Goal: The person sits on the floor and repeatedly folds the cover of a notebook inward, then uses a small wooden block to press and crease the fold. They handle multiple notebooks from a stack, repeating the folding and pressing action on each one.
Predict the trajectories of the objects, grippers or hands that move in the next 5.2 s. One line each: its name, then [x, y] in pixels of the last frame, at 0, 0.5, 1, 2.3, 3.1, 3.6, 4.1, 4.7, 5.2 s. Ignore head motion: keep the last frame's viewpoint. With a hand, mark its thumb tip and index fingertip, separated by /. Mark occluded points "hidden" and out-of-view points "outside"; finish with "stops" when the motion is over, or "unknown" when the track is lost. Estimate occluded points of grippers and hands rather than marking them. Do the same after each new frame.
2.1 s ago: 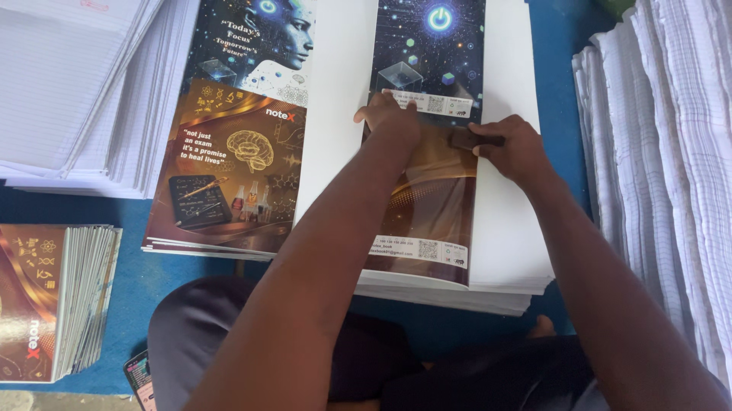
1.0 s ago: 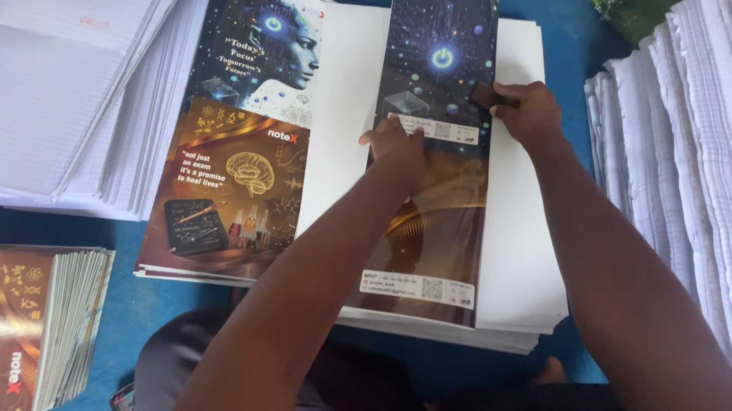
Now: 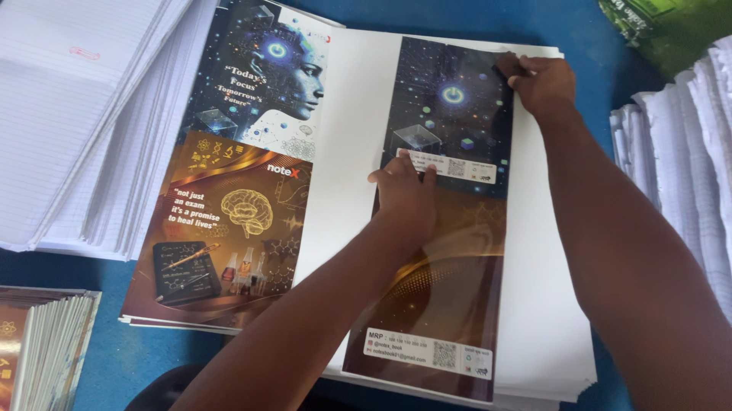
small dark wooden block: [511, 67] [509, 61] [506, 92] [503, 161] [504, 159] [505, 167] [499, 194] [498, 235] [495, 268]
printed notebook cover sheet: [444, 192] [442, 192] [446, 188] [448, 172] [451, 172] [452, 171] [451, 174] [451, 176] [451, 180]
left hand: [425, 202]/[427, 163] [423, 202]/[424, 162] [433, 203]/[430, 159] [425, 234]/[425, 152] [435, 247]/[429, 163] [410, 250]/[433, 159] stops
right hand: [511, 81]/[521, 59] [509, 76]/[520, 54] [511, 107]/[515, 83] [511, 177]/[507, 148] [510, 174]/[507, 146] [513, 182]/[508, 154] [508, 209]/[503, 179] [508, 249]/[501, 220] [505, 283]/[497, 257]

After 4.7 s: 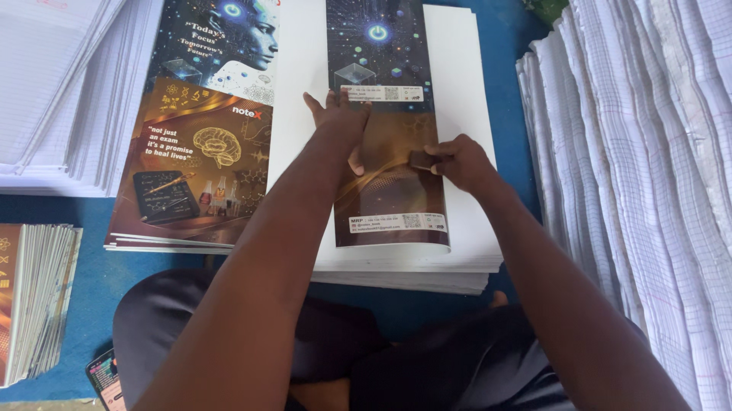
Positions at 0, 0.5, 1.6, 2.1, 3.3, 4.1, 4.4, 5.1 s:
small dark wooden block: [426, 161] [424, 184] [432, 243] [442, 247] hidden hidden hidden hidden
left hand: [356, 177]/[369, 101] [357, 177]/[369, 101] [357, 174]/[371, 100] [358, 175]/[371, 100] [353, 177]/[369, 101] [415, 171]/[408, 165] [464, 179]/[423, 151] [412, 167]/[399, 132]
right hand: [434, 171]/[426, 148] [433, 194]/[425, 175] [445, 251]/[430, 234] [453, 250]/[443, 235] [475, 177]/[485, 162] [427, 195]/[429, 187] [440, 195]/[426, 168] [427, 213]/[419, 175]

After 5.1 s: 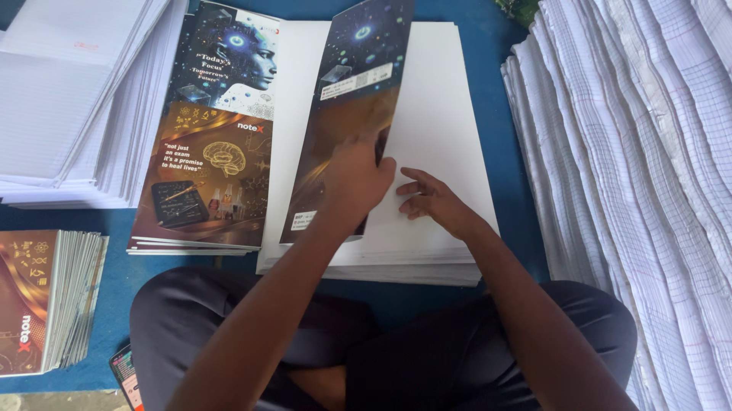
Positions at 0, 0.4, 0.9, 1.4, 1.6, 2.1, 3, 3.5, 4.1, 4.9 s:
printed notebook cover sheet: [351, 105] [303, 106] [216, 99] [211, 106] [214, 109] [220, 116] stops
printed notebook cover sheet: [400, 126] [400, 126] [400, 126] [400, 126] [400, 126] [400, 126] [400, 126] [365, 128] [372, 127] [376, 129]
left hand: [385, 159]/[373, 130] [301, 135]/[292, 117] [169, 131]/[171, 95] [155, 151]/[155, 128] [161, 155]/[157, 137] [232, 171]/[214, 174] [305, 198]/[291, 168] [305, 198]/[291, 170] [306, 197]/[289, 167] [281, 187]/[277, 173]
right hand: [409, 204]/[403, 171] [405, 203]/[401, 173] [399, 210]/[398, 178] [396, 210]/[398, 181] [398, 209]/[398, 182] [398, 207]/[399, 181] [454, 184]/[488, 167] [452, 177]/[487, 180] [477, 172]/[491, 164] [484, 160]/[488, 159]

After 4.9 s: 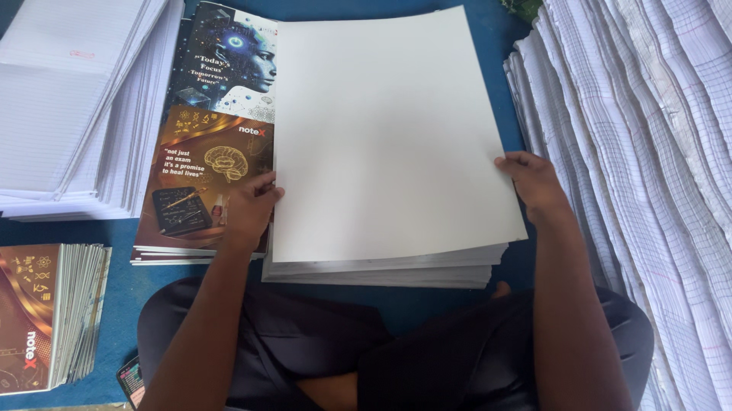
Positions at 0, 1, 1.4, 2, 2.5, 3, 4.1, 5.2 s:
printed notebook cover sheet: [387, 131] [431, 130] [423, 132] [422, 110] [389, 105] [378, 102] [378, 113] [374, 117]
left hand: [282, 190]/[277, 175] [333, 186]/[327, 168] [340, 189]/[332, 168] [350, 173]/[353, 165] [350, 153]/[347, 172] [348, 153]/[340, 173] [339, 160]/[317, 148] [327, 156]/[321, 150]
right hand: [494, 161]/[497, 159] [522, 114]/[501, 92] [475, 124]/[472, 99] [380, 166]/[384, 134] [364, 175]/[354, 152] [393, 115]/[409, 84] [387, 132]/[407, 98] [379, 139]/[397, 103]

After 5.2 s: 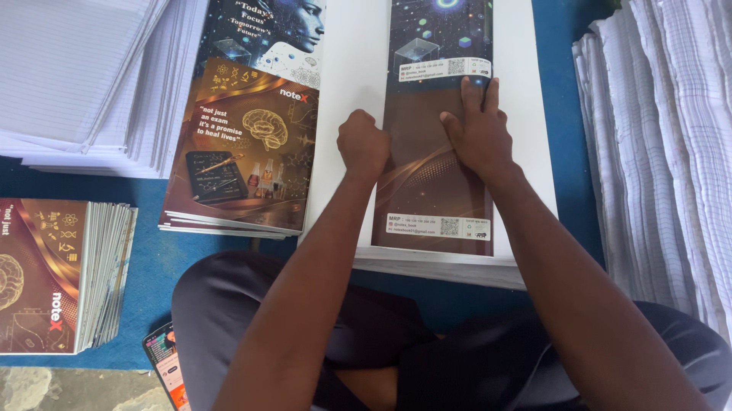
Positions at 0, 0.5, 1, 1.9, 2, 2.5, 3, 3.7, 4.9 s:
small dark wooden block: hidden hidden hidden hidden hidden hidden [548, 183] [542, 118] [478, 95]
left hand: [378, 131]/[371, 124] [391, 126]/[386, 115] [415, 145]/[403, 123] [416, 149]/[416, 104] [415, 151]/[415, 103] [419, 149]/[417, 101] [421, 154]/[420, 99] [421, 156]/[420, 97] [420, 160]/[422, 94]
right hand: [442, 118]/[467, 78] [440, 120]/[464, 84] [438, 123]/[459, 88] [434, 119]/[462, 96] [462, 104]/[473, 101] [550, 167]/[552, 166] [544, 186]/[548, 186] [535, 136]/[533, 120] [488, 106]/[484, 80]

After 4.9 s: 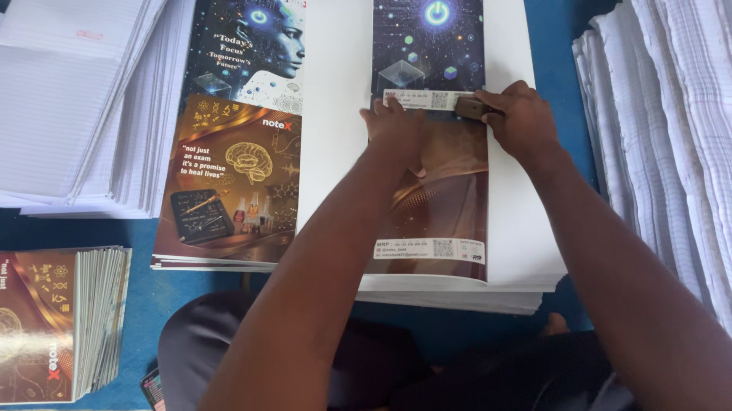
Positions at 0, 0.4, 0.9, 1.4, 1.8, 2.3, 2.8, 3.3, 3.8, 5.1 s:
small dark wooden block: [474, 108] [471, 98] [478, 71] [481, 40] [483, 22] [485, 1] [481, 8] [478, 41] [473, 84] [468, 142]
left hand: [417, 178]/[416, 111] [419, 179]/[417, 111] [422, 178]/[416, 116] [422, 174]/[418, 114] [422, 175]/[415, 113] [423, 175]/[415, 112] [424, 172]/[415, 110] [424, 171]/[417, 111] [426, 170]/[420, 108] [425, 164]/[420, 134]
right hand: [485, 119]/[478, 93] [483, 110]/[478, 85] [486, 85]/[486, 57] [485, 54]/[492, 30] [486, 37]/[494, 11] [487, 16]/outside [486, 23]/outside [485, 55]/[488, 29] [483, 97]/[482, 68] [480, 154]/[476, 127]

